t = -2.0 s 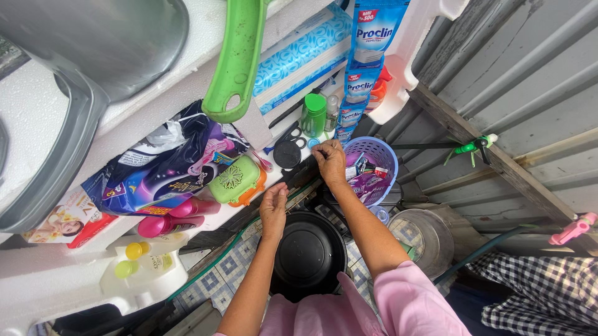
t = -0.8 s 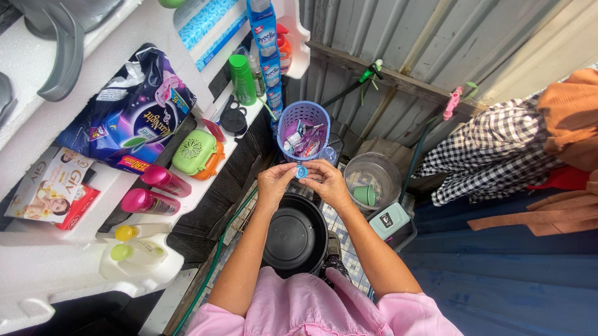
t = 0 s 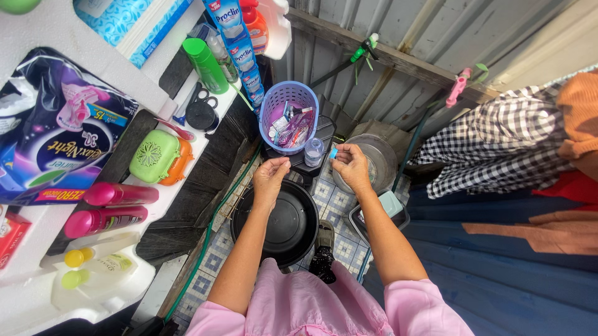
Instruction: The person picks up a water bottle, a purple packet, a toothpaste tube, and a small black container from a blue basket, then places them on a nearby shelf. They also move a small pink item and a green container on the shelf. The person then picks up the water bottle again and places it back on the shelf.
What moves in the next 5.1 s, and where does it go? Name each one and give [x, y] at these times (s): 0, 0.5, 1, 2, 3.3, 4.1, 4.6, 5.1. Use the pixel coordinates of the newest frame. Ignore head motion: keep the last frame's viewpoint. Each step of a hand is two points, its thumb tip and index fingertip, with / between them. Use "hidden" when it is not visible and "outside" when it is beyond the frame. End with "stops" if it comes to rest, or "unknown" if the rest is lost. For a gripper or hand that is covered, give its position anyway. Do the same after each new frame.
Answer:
blue bottle cap: [334, 153] [319, 144] [320, 145] [323, 149] [295, 189] [295, 199] [290, 201] [288, 206]
clear plastic water bottle: [314, 152] [314, 152] [310, 153] [290, 166] [270, 201] [269, 211] stops
left hand: [289, 164]/[288, 159] [279, 167]/[278, 163] [276, 170]/[276, 166] [279, 194]/[260, 163] [256, 229]/[248, 196] [252, 248]/[252, 211] [252, 243]/[247, 206] [257, 247]/[254, 211]
right hand: [331, 161]/[337, 149] [320, 151]/[317, 138] [313, 152]/[310, 139] [312, 158]/[316, 143] [295, 198]/[285, 177] [293, 209]/[288, 190] [285, 209]/[286, 189] [286, 220]/[286, 198]

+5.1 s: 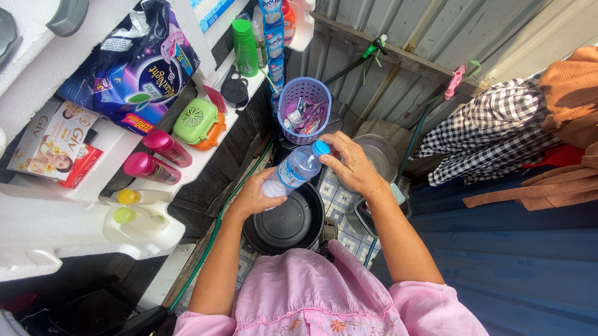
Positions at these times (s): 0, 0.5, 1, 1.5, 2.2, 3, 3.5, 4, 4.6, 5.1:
blue bottle cap: [320, 148] [327, 147] [333, 128] [376, 118] outside outside outside outside [386, 47] [375, 110]
clear plastic water bottle: [294, 170] [300, 170] [308, 159] [340, 142] [414, 20] outside outside [387, 4] [365, 72] [360, 127]
left hand: [284, 200]/[281, 170] [289, 200]/[284, 168] [304, 191]/[294, 156] [327, 164]/[322, 138] [333, 85]/[332, 75] [325, 72]/[325, 65] [319, 74]/[319, 67] [315, 78]/[314, 71] [298, 119]/[295, 110] [289, 167]/[284, 158]
right hand: [320, 159]/[319, 143] [323, 148]/[324, 140] [326, 161]/[331, 138] [351, 144]/[364, 119] [421, 18]/outside outside outside [380, 4]/outside [359, 75]/[382, 58] [352, 132]/[373, 115]

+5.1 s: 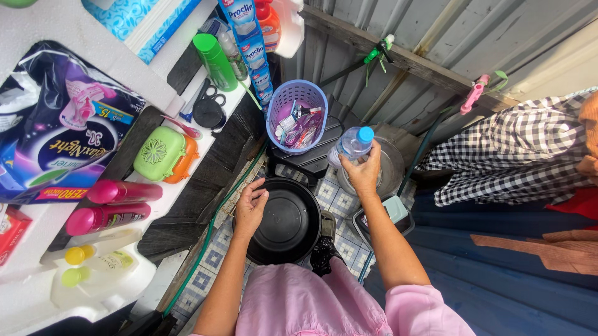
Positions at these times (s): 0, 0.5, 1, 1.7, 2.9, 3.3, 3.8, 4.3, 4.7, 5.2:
blue bottle cap: [365, 135] [349, 128] [340, 127] [336, 122] stops
clear plastic water bottle: [350, 147] [338, 137] [332, 136] stops
left hand: [267, 194]/[263, 182] [288, 162]/[279, 149] [297, 154]/[279, 141] [293, 143]/[281, 132] [253, 190]/[244, 178] [256, 173]/[244, 162] [263, 150]/[252, 143] [259, 154]/[251, 147] [262, 155]/[254, 148] [266, 153]/[261, 146]
right hand: [339, 156]/[364, 137] [330, 143]/[350, 129] [326, 142]/[343, 127] [322, 143]/[343, 121] [319, 178]/[328, 167] [312, 158]/[322, 151] [304, 142]/[317, 139] [303, 143]/[309, 136] [302, 148]/[308, 141] [305, 137]/[308, 118]

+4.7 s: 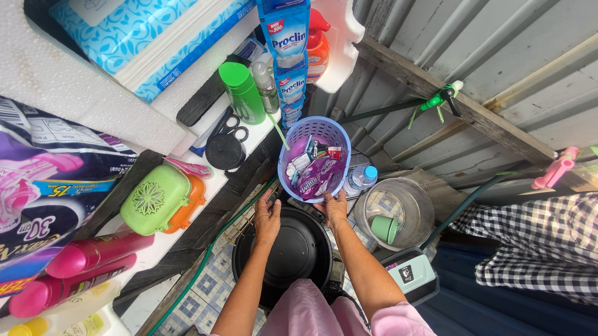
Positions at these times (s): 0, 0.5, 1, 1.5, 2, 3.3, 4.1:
purple Boom detergent packet: [319, 177] [319, 177] [314, 176] [312, 172] [317, 179] [312, 256] [290, 271]
left hand: [279, 200]/[271, 189] [285, 200]/[279, 189] [280, 201]/[276, 191] [296, 189]/[285, 172] [295, 187]/[296, 183] [264, 261]/[261, 255] [270, 303]/[256, 272]
right hand: [325, 193]/[332, 184] [334, 189]/[343, 169] [326, 165]/[324, 158] [325, 154]/[323, 148] [337, 169]/[363, 138] [336, 259]/[363, 222] [300, 285]/[299, 272]

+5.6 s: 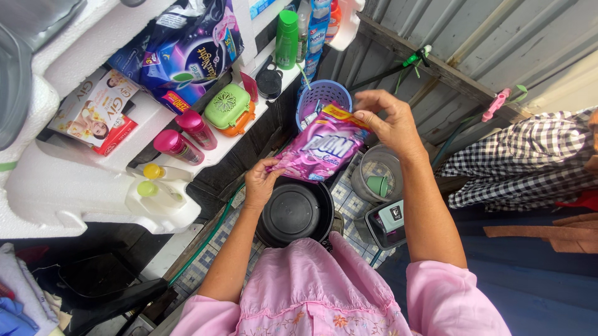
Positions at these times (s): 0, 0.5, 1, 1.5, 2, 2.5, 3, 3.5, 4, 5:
purple Boom detergent packet: [320, 147] [321, 143] [321, 131] [301, 128] [295, 125] [294, 127] [293, 127] [293, 125] [296, 120] [327, 102]
red and white toothpaste tube: [338, 116] [338, 116] [338, 116] [338, 116] [338, 116] [338, 116] [338, 116] [332, 122] [336, 119] [378, 93]
pair of pink and orange toothbrushes: hidden hidden hidden [329, 126] [329, 126] hidden hidden hidden [328, 122] [370, 91]
left hand: [283, 170]/[279, 162] [284, 169]/[276, 158] [298, 148]/[294, 143] [288, 145]/[286, 145] [285, 143]/[282, 140] [284, 144]/[281, 140] [284, 143]/[282, 140] [283, 143]/[282, 140] [287, 139]/[285, 135] [318, 121]/[316, 121]
right hand: [356, 115]/[358, 98] [360, 128]/[357, 125] [349, 107]/[348, 102] [346, 117]/[347, 111] [328, 127]/[337, 121] [324, 130]/[339, 118] [322, 130]/[338, 109] [316, 138]/[325, 136] [326, 128]/[328, 131] [365, 104]/[366, 104]

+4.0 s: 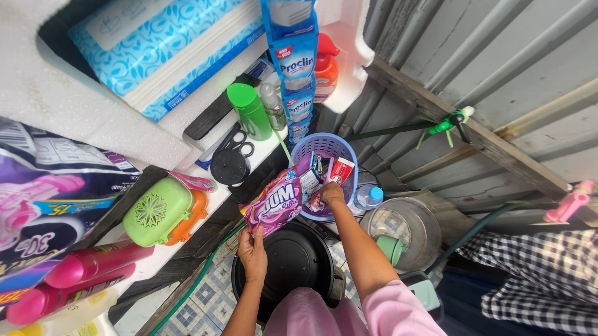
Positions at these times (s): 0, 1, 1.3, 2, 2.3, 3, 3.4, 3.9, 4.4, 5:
purple Boom detergent packet: [275, 202] [323, 163] [317, 172] stops
red and white toothpaste tube: [336, 177] [384, 170] [385, 172] [342, 218] [312, 267] [267, 296] [279, 277] [269, 280] [282, 279] [263, 301]
pair of pink and orange toothbrushes: [325, 183] [377, 169] [377, 170] [330, 232] [296, 295] outside [223, 333] [239, 322] [243, 334] [240, 317]
left hand: [260, 227]/[259, 219] [310, 188]/[308, 187] [314, 196]/[306, 185] [277, 238]/[279, 221] [269, 277]/[267, 243] [220, 298]/[227, 287] [204, 292]/[211, 288] [221, 285]/[229, 278] [226, 294]/[234, 284] [223, 284]/[227, 272]
right hand: [323, 188]/[327, 190] [369, 182]/[372, 179] [369, 186]/[370, 180] [340, 251]/[328, 238] [312, 304]/[299, 292] outside/[252, 331] [278, 314]/[261, 304] [288, 311]/[275, 272] [314, 316]/[302, 272] outside/[288, 305]

